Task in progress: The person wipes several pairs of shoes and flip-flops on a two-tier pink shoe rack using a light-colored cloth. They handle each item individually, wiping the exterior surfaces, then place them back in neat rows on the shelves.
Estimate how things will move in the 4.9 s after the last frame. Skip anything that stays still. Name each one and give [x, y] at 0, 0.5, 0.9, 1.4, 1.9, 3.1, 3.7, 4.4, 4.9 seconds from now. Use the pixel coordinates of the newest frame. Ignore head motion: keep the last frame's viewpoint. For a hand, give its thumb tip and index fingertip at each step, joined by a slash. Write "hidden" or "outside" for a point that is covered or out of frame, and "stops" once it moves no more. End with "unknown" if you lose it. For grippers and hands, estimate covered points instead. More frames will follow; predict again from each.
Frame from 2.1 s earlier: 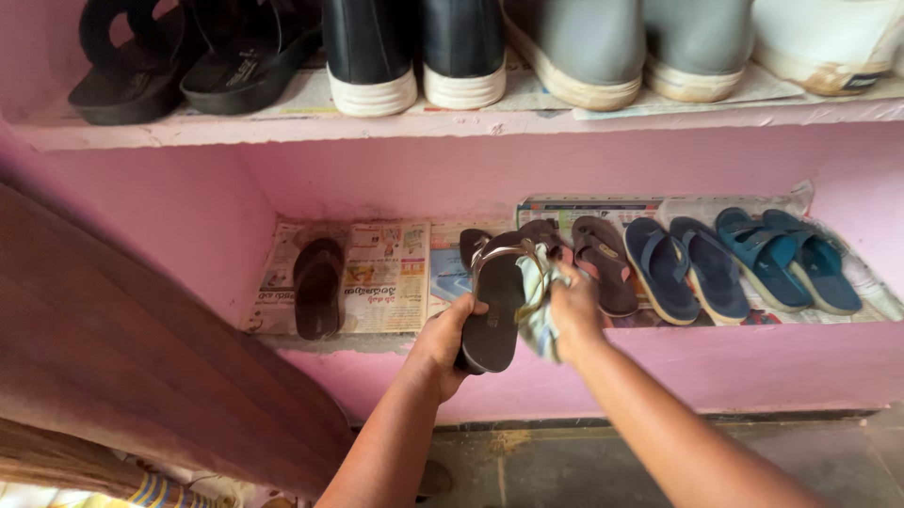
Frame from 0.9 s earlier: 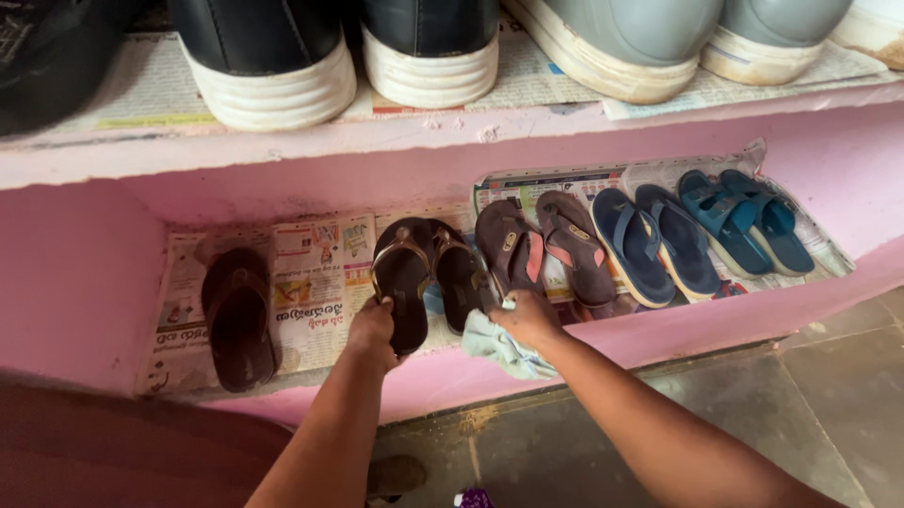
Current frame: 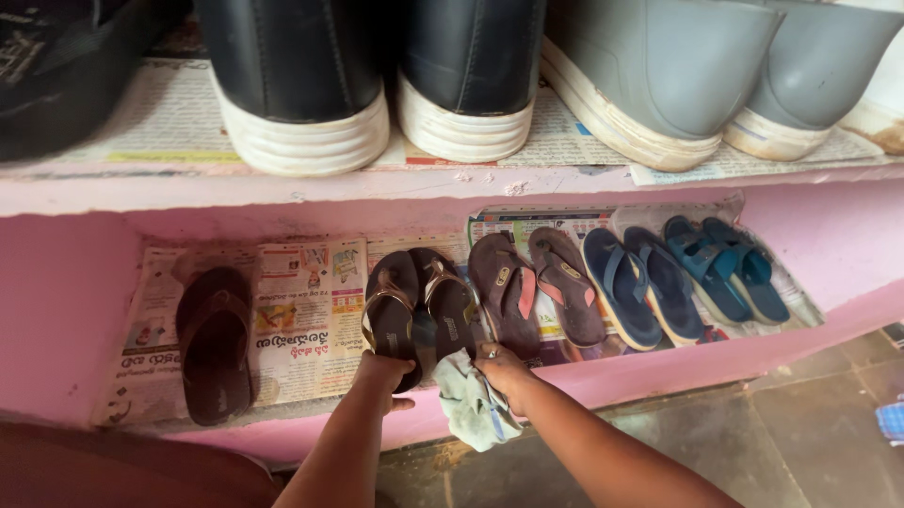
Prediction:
light green cloth: [472, 402] [463, 395] [458, 398] [451, 405] [451, 396] [484, 389] [449, 458] outside [383, 492]
dark sandal with gold straps: [391, 313] [382, 302] [375, 308] [380, 296] [365, 302] [355, 302] stops
dark sandal with gold straps: [448, 306] [451, 307] [446, 302] [442, 300] [438, 292] [429, 291] stops
left hand: [415, 362]/[388, 355] [377, 353]/[348, 344] [369, 366]/[349, 362] [377, 361]/[358, 348] [368, 368]/[349, 356] [471, 381]/[470, 382] [419, 440]/[408, 432] outside outside
right hand: [475, 360]/[468, 353] [467, 353]/[459, 336] [465, 361]/[461, 336] [454, 367]/[453, 340] [454, 359]/[455, 334] [480, 385]/[474, 380] [435, 436]/[432, 432] [380, 491]/[385, 479] [370, 474]/[373, 468]

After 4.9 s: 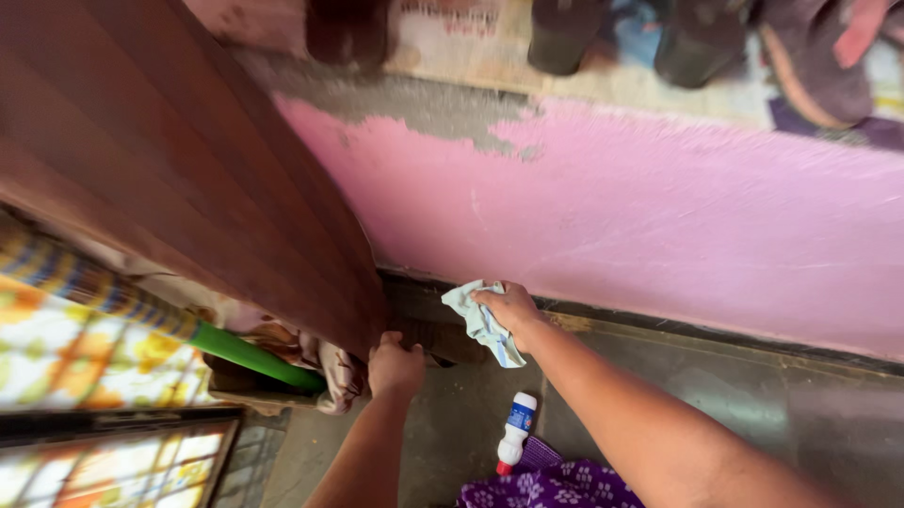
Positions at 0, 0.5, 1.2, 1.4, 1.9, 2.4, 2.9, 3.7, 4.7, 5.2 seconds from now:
light green cloth: [482, 320] [462, 310] [475, 339] [498, 324] [572, 321] outside hidden hidden hidden hidden
brown flip-flop: [438, 343] [438, 343] [455, 316] [486, 322] [765, 337] hidden hidden hidden hidden hidden
left hand: [417, 346]/[396, 332] [406, 332]/[370, 334] [439, 316]/[423, 324] [444, 298]/[435, 306] [442, 280]/[456, 274] outside/[870, 308] unknown
right hand: [472, 294]/[475, 292] [458, 289]/[460, 289] [465, 326]/[465, 310] [497, 307]/[497, 303] [608, 251]/[574, 271] outside unknown

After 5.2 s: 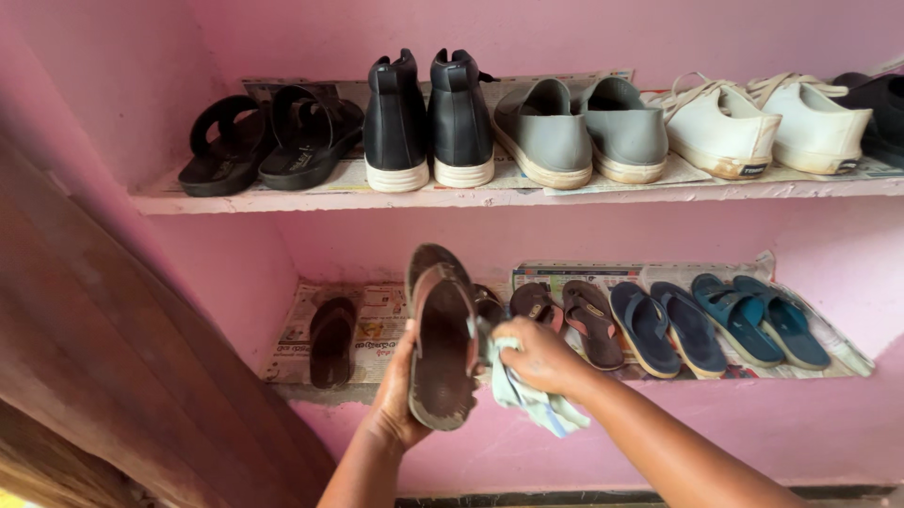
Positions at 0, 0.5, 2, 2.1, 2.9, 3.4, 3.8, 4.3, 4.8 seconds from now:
light green cloth: [530, 388] [433, 386] [416, 449] [415, 433] [433, 417] [422, 410] [385, 387] [402, 370] [400, 373]
brown flip-flop: [441, 336] [432, 316] [366, 357] [372, 349] [396, 340] [394, 331] [384, 336] stops
left hand: [408, 321]/[461, 337] [407, 319]/[453, 335] [329, 367]/[354, 379] [325, 364]/[338, 380] [340, 364]/[334, 384] [333, 358]/[335, 374] [378, 344]/[411, 364] [399, 342]/[406, 347] [397, 343]/[402, 351]
right hand: [500, 353]/[491, 340] [444, 384]/[435, 346] [385, 401]/[394, 406] [388, 390]/[398, 395] [408, 387]/[427, 388] [388, 384]/[392, 387] [376, 332]/[385, 344] [442, 332]/[447, 321] [454, 345]/[466, 322]

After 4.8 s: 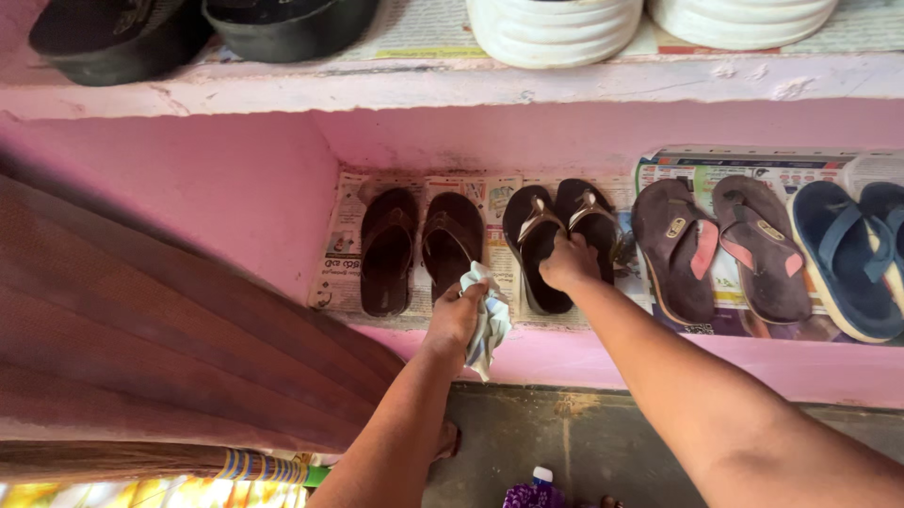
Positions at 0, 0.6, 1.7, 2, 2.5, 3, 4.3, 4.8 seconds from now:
light green cloth: [486, 319] [561, 309] [658, 307] [695, 302] [766, 304] [815, 298] outside outside
brown flip-flop with pink strap: [675, 250] [680, 242] [707, 252] stops
brown flip-flop with pink strap: [761, 248] [761, 248] [756, 247] [801, 252] stops
navy blue flip-flop: [845, 260] [845, 260] [845, 260] [862, 242] [836, 255] [902, 249] stops
left hand: [483, 282]/[486, 286] [566, 270]/[558, 276] [671, 268]/[658, 278] [709, 263]/[692, 274] [784, 261]/[767, 275] [836, 256]/[799, 237] unknown
right hand: [546, 265]/[561, 232] [651, 281]/[682, 252] [700, 315]/[723, 276] [783, 294]/[811, 267] [811, 330]/[829, 287] [862, 322]/[882, 256] unknown

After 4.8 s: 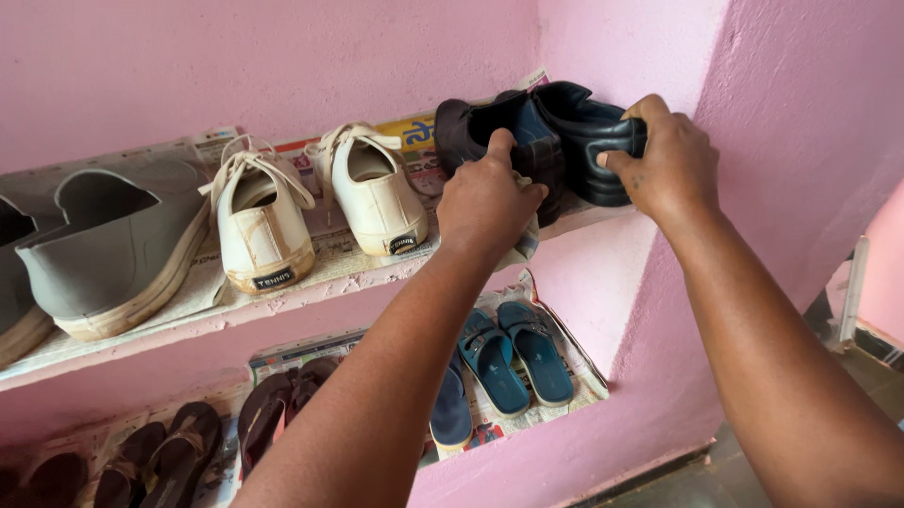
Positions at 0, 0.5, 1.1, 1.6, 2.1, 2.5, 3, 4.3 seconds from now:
light green cloth: [527, 229] [525, 129] [425, 132] [495, 112] [535, 96] [608, 40] [658, 136] [606, 256]
black leather shoe: [506, 145] [530, 205] [488, 151] [483, 145] [479, 148] [478, 144] [488, 143] [499, 144]
left hand: [544, 194]/[509, 148] [473, 75]/[481, 90] [540, 198]/[440, 127] [545, 208]/[491, 149] [542, 208]/[488, 152] [542, 202]/[487, 146] [539, 199]/[487, 147] [525, 182]/[466, 111]
right hand: [601, 162]/[630, 125] [509, 172]/[492, 117] [469, 144]/[447, 140] [494, 111]/[465, 107] [531, 102]/[503, 104] [592, 60]/[573, 67] [668, 136]/[655, 101] [613, 249]/[593, 223]

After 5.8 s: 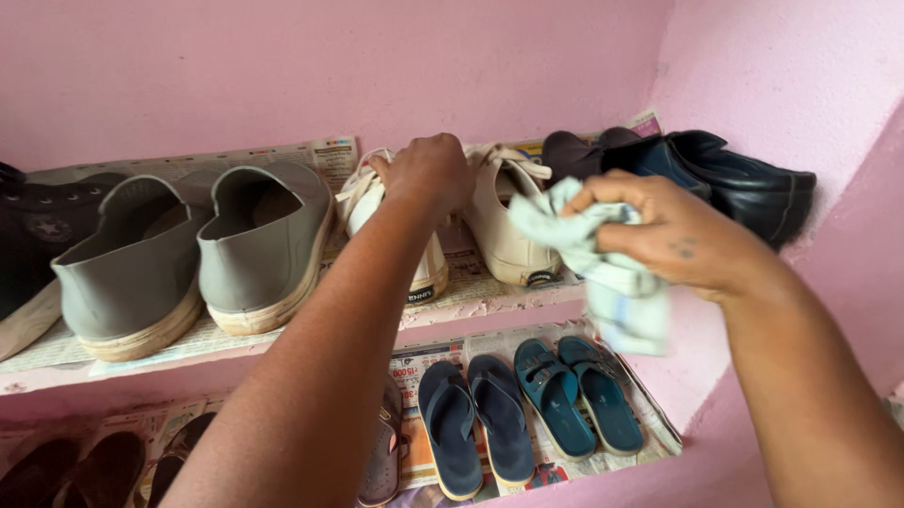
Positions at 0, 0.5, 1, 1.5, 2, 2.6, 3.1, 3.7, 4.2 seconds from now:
light green cloth: [600, 261] [604, 287] [637, 119] [456, 172] [546, 118] [465, 194] [537, 266] [363, 196] [500, 150]
white lace-up sneaker: [506, 214] [518, 228] [528, 229] [495, 187] [485, 185] [423, 238] stops
white lace-up sneaker: [379, 212] [379, 212] [379, 212] [379, 212] [379, 212] [389, 217] [402, 209] [370, 225] [346, 231]
left hand: [470, 164]/[452, 167] [504, 194]/[491, 186] [544, 180]/[506, 171] [565, 233]/[523, 204] [574, 234]/[524, 203] [459, 258]/[401, 211] [459, 251]/[402, 216] [449, 283]/[410, 244] [439, 289]/[399, 249]
right hand: [591, 239]/[563, 219] [607, 277]/[587, 245] [649, 104]/[636, 68] [481, 147]/[448, 171] [535, 100]/[527, 94] [442, 183]/[432, 180] [505, 234]/[477, 216] [387, 185]/[372, 203] [472, 157]/[457, 158]

